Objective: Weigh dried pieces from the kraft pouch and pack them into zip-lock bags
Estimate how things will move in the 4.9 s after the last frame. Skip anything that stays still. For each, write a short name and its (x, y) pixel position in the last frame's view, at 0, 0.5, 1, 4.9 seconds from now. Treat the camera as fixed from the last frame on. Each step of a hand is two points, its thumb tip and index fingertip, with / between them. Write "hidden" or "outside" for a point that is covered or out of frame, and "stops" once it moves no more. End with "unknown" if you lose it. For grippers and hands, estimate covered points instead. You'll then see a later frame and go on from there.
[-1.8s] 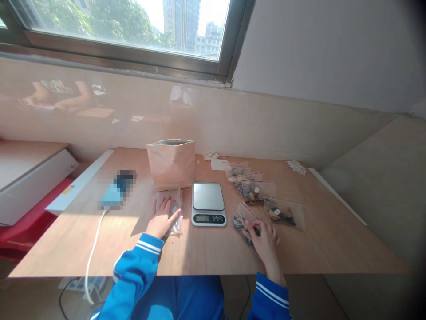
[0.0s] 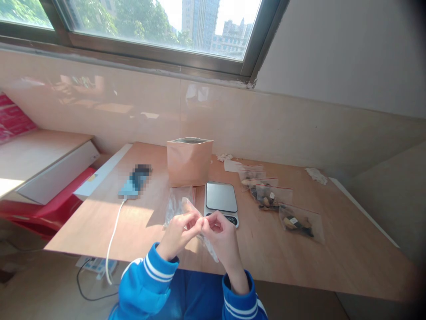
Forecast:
clear zip-lock bag with red seal: (202, 228) (209, 218) (192, 192) (182, 195)
left hand: (204, 219)/(198, 232) (182, 209)/(182, 224) (178, 194)/(196, 201) (174, 195)/(181, 191)
right hand: (203, 220)/(203, 227) (231, 205)/(231, 209) (212, 194)/(213, 187) (192, 150)/(186, 144)

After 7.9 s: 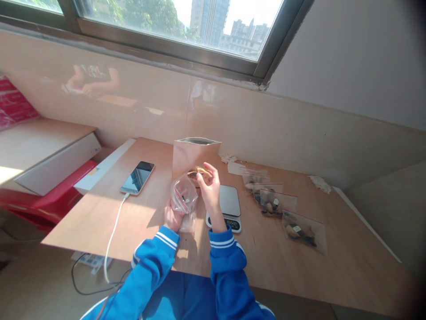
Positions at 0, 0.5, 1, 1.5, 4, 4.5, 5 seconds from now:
clear zip-lock bag with red seal: hidden (184, 196) (185, 197) (184, 197) (178, 202) (189, 206) (219, 216)
handful of brown dried pieces: (201, 172) (199, 131) (199, 137) hidden hidden hidden hidden
right hand: (198, 173)/(205, 164) (200, 135)/(198, 124) (198, 143)/(197, 137) (198, 150)/(190, 148) (209, 149)/(201, 145) (196, 190)/(196, 187) (234, 196)/(227, 195)

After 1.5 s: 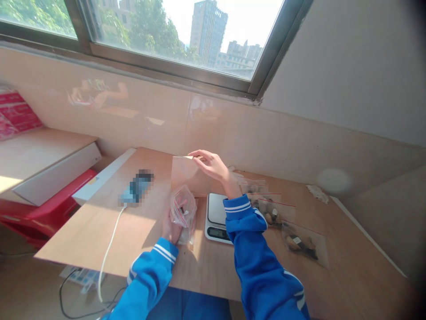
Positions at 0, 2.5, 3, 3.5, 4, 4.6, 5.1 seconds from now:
clear zip-lock bag with red seal: (183, 207) (177, 212) (188, 216) (217, 227) (191, 221) (181, 214) (182, 216)
left hand: (174, 204)/(181, 196) (174, 205)/(172, 197) (182, 206)/(186, 202) (205, 219)/(206, 212) (177, 204)/(177, 207) (169, 203)/(166, 201) (189, 219)/(189, 205)
right hand: (197, 161)/(189, 158) (208, 159)/(201, 156) (195, 200)/(195, 197) (232, 207)/(226, 205) (192, 227)/(192, 229) (243, 237)/(239, 236) (256, 227)/(254, 225)

